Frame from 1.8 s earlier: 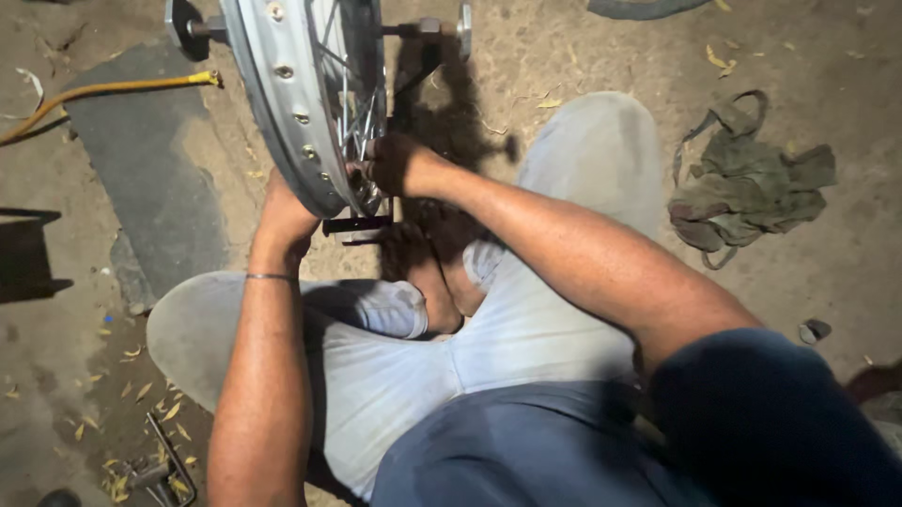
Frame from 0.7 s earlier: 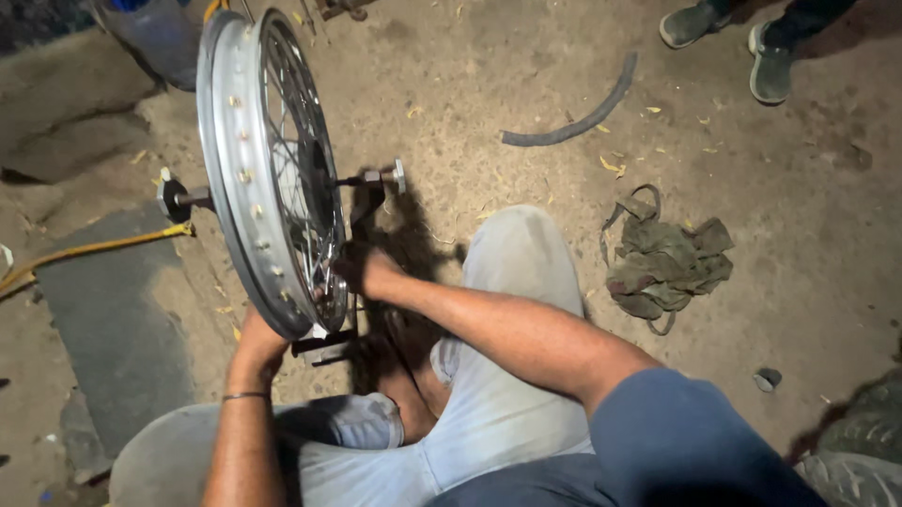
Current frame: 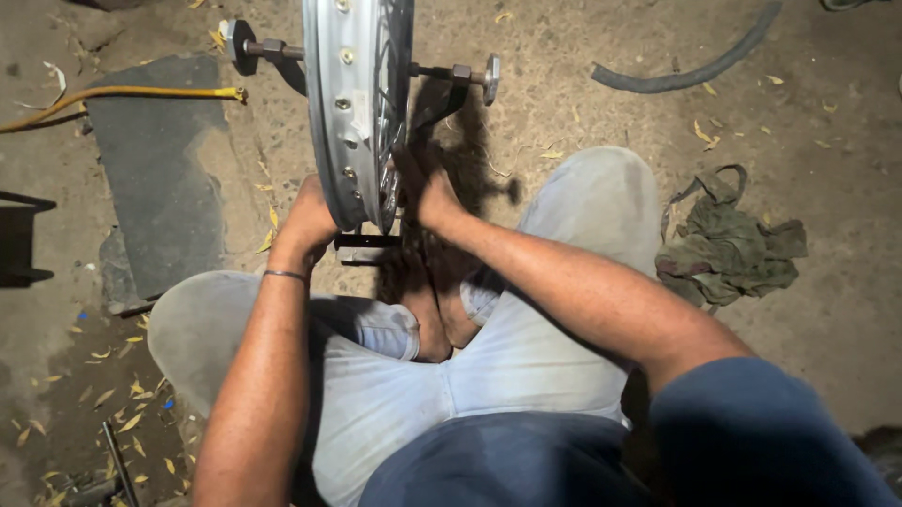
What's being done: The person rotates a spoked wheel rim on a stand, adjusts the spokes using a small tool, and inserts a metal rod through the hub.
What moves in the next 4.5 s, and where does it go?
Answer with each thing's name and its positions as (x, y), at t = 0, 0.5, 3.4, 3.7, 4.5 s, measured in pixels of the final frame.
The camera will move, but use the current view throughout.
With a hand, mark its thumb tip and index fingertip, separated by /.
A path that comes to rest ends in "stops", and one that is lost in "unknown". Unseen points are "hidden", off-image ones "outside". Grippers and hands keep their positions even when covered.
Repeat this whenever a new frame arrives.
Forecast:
silver spoked wheel: (358, 99) (361, 141) (376, 149) (363, 153) (369, 158)
left hand: (369, 198)/(368, 190) (377, 192)/(371, 177) (404, 176)/(317, 122) (388, 175)/(316, 124) (374, 168)/(316, 119)
right hand: (407, 179)/(397, 156) (389, 185)/(384, 188) (433, 145)/(437, 126) (411, 204)/(420, 182) (426, 195)/(429, 191)

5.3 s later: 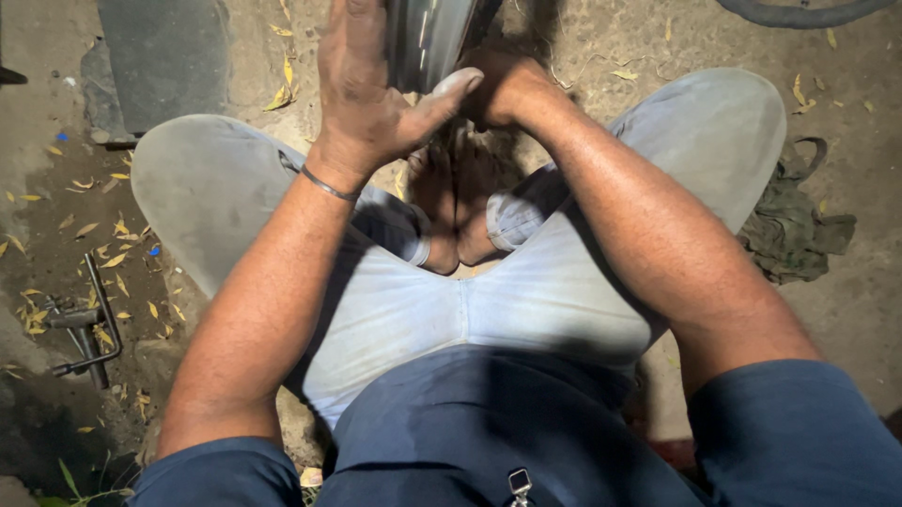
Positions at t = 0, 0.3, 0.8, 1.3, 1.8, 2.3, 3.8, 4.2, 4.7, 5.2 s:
silver spoked wheel: (434, 39) (434, 39) (434, 41) (434, 34) (429, 52) (423, 62) outside outside outside outside
left hand: (473, 73)/outside (476, 71)/outside (472, 67)/outside (475, 55)/outside (407, 122)/(406, 76) (403, 108)/(405, 81) (379, 69)/(375, 9) (373, 79)/(367, 20) (375, 83)/(366, 35) (363, 74)/(356, 25)
right hand: (464, 100)/(464, 96) (463, 108)/(460, 97) (467, 106)/(469, 97) (464, 104)/(458, 95) (476, 103)/(478, 98) (477, 110)/(476, 99) (448, 40)/(449, 29) (449, 40)/(451, 32) (467, 59)/(471, 66) (436, 58)/(429, 25)

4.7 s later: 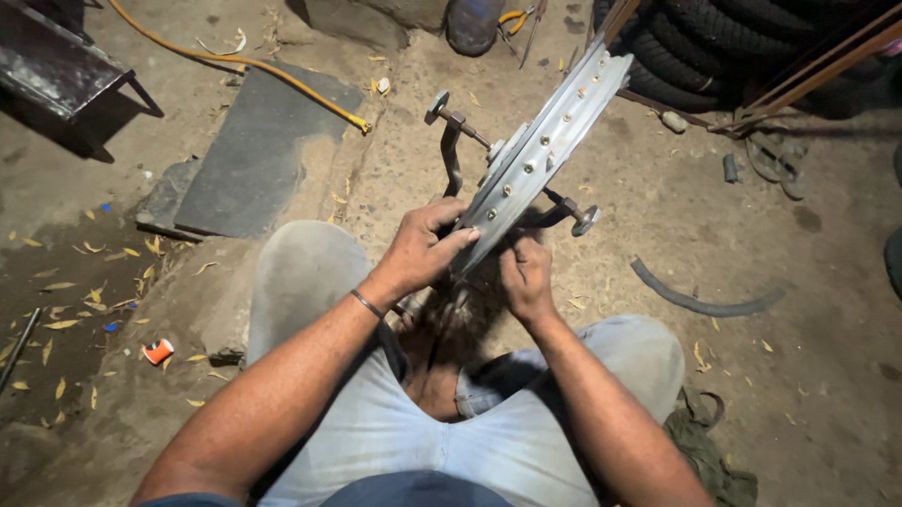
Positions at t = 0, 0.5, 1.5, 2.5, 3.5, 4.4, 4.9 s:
silver spoked wheel: (538, 152) (538, 149) (550, 136) (509, 166) stops
left hand: (474, 233)/(478, 210) (466, 227)/(471, 204) (472, 212)/(476, 200) (435, 200)/(435, 189) (431, 216)/(431, 219) (428, 224)/(432, 220) (437, 218)/(439, 212)
right hand: (507, 248)/(507, 254) (500, 238)/(502, 221) (545, 223)/(549, 235) (597, 217)/(586, 226) (462, 264)/(463, 236) (480, 255)/(482, 235) (485, 241)/(481, 222)

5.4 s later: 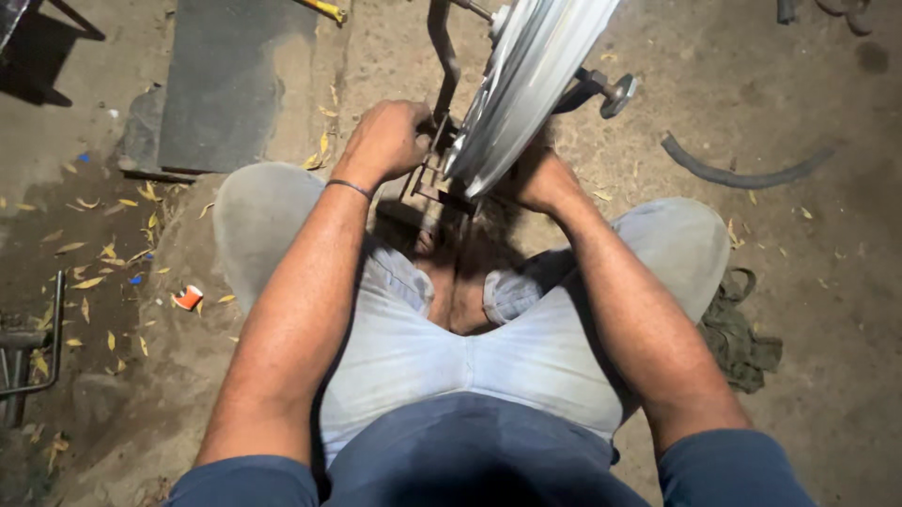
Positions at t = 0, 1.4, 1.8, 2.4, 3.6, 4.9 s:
silver spoked wheel: (533, 82) (533, 82) (533, 82) (529, 74) (514, 96) (562, 0)
threaded metal rod with hex knob: (603, 87) (603, 87) (603, 87) (603, 87) (603, 87) (578, 122)
right hand: (495, 183)/(503, 159) (500, 173)/(504, 155) (498, 169)/(503, 151) (494, 183)/(498, 148) (535, 175)/(551, 163) (566, 141)/(582, 124)

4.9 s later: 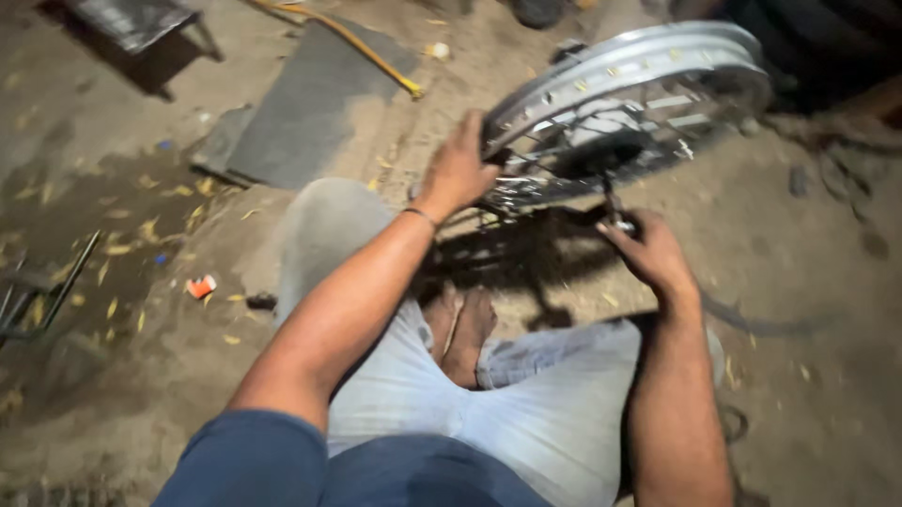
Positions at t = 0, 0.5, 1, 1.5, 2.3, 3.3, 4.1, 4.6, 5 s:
silver spoked wheel: (620, 115) (611, 113) (601, 127) (599, 128) (595, 106) (617, 117) (613, 117) (602, 110) (597, 122)
threaded metal rod with hex knob: (616, 211) (595, 215) (598, 220) (595, 223) (591, 203) (611, 214) (605, 210) (598, 206) (606, 209)
left hand: (492, 165)/(474, 109) (494, 153)/(474, 108) (490, 165)/(467, 126) (492, 164)/(467, 126) (477, 161)/(467, 121) (477, 166)/(473, 113) (486, 164)/(479, 102) (493, 164)/(473, 104) (484, 154)/(473, 113)
right hand: (600, 226)/(615, 216) (599, 206)/(598, 200) (603, 193)/(589, 204) (625, 195)/(598, 199) (598, 225)/(611, 219) (602, 210)/(625, 196) (592, 210)/(613, 203) (589, 204)/(610, 194) (597, 201)/(604, 197)

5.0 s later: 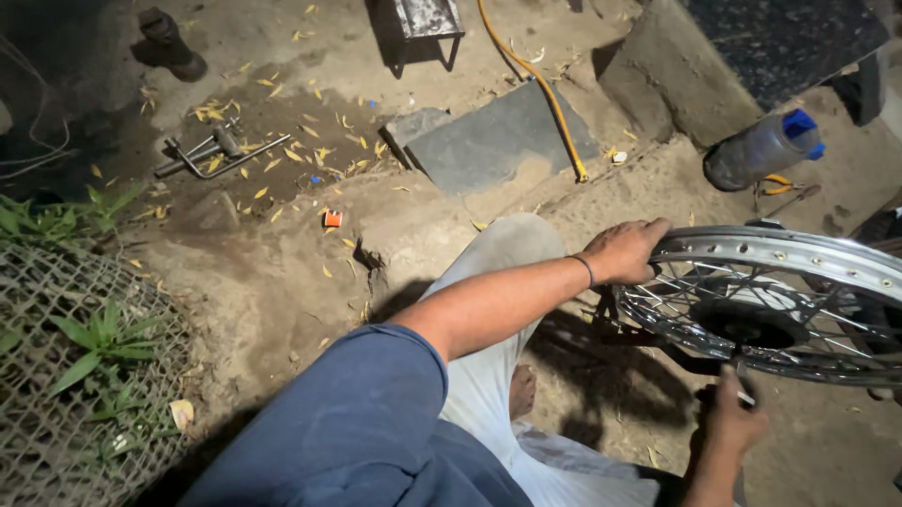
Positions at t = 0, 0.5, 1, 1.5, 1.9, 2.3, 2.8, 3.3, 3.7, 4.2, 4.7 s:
silver spoked wheel: (768, 303) (768, 298) (761, 299) (765, 292) (769, 294) (770, 307) (790, 298) (793, 295) (780, 295) stops
right hand: (723, 368)/(728, 368) (710, 363)/(736, 371) (720, 363)/(747, 370) (746, 366)/(725, 366) (749, 368)/(732, 361) (738, 369)/(726, 366) (730, 370)/(729, 377) (737, 374)/(741, 374) (747, 376)/(733, 377) (740, 371)/(764, 382) (739, 370)/(741, 381)

